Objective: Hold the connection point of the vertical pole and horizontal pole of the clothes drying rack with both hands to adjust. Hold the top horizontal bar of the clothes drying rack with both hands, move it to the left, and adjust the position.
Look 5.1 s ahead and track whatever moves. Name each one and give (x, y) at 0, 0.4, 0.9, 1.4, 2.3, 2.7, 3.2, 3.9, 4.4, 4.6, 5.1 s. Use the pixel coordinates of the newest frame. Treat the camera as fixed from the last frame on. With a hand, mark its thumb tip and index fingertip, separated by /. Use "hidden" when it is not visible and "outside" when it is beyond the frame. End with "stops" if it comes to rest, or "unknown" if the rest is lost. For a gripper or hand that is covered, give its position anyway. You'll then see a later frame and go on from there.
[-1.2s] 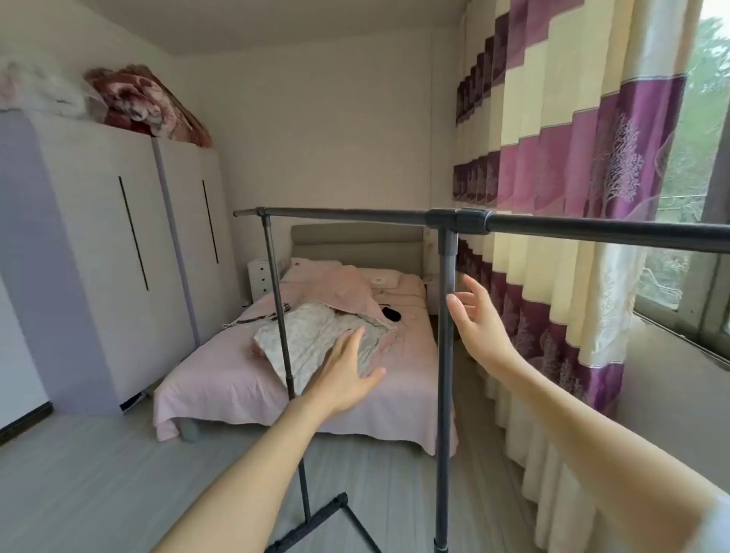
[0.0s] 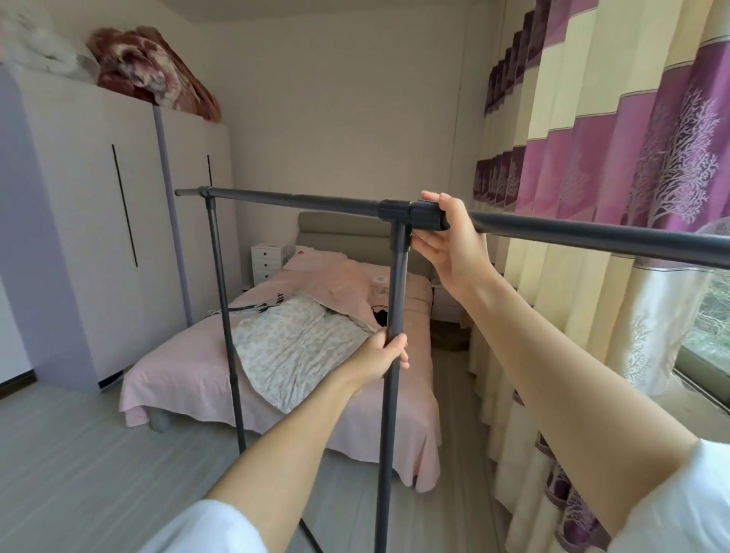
black metal clothes drying rack: (274, 198) (174, 195) outside outside outside outside outside outside outside outside outside
left hand: (404, 333)/(408, 348) (342, 329)/(340, 337) (194, 322)/(190, 335) (91, 196)/(61, 157) (52, 186)/(41, 189) outside outside outside outside outside outside
right hand: (431, 201)/(419, 197) (358, 197)/(343, 194) (202, 191)/(191, 201) (173, 185)/(156, 199) (75, 196)/(98, 189) outside/(11, 187) outside outside outside outside outside

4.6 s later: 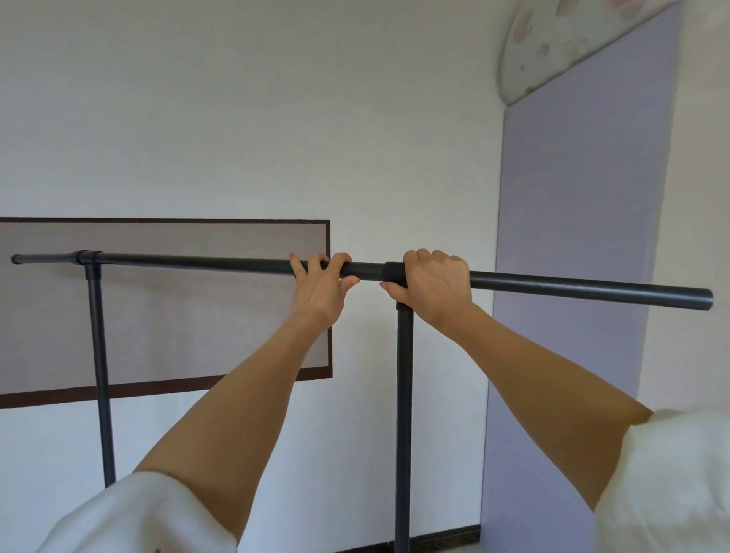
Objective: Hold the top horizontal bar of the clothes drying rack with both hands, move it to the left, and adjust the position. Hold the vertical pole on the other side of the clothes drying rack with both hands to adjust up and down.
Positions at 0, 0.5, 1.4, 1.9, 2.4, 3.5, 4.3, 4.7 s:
black metal clothes drying rack: (234, 265) (255, 261) (313, 256) (335, 256) (353, 246) (321, 247) stops
left hand: (350, 275)/(346, 261) (363, 261)/(352, 255) (410, 251)/(400, 247) (422, 257)/(418, 247) (444, 350)/(435, 334) (383, 349)/(374, 346) (210, 362)/(198, 353) (224, 345)/(223, 341)
right hand: (385, 277)/(418, 273) (386, 263)/(404, 256) (426, 254)/(435, 248) (446, 260)/(451, 245) (443, 313)/(444, 311) (428, 334)/(446, 322) (240, 328)/(240, 325) (212, 302)/(214, 298)

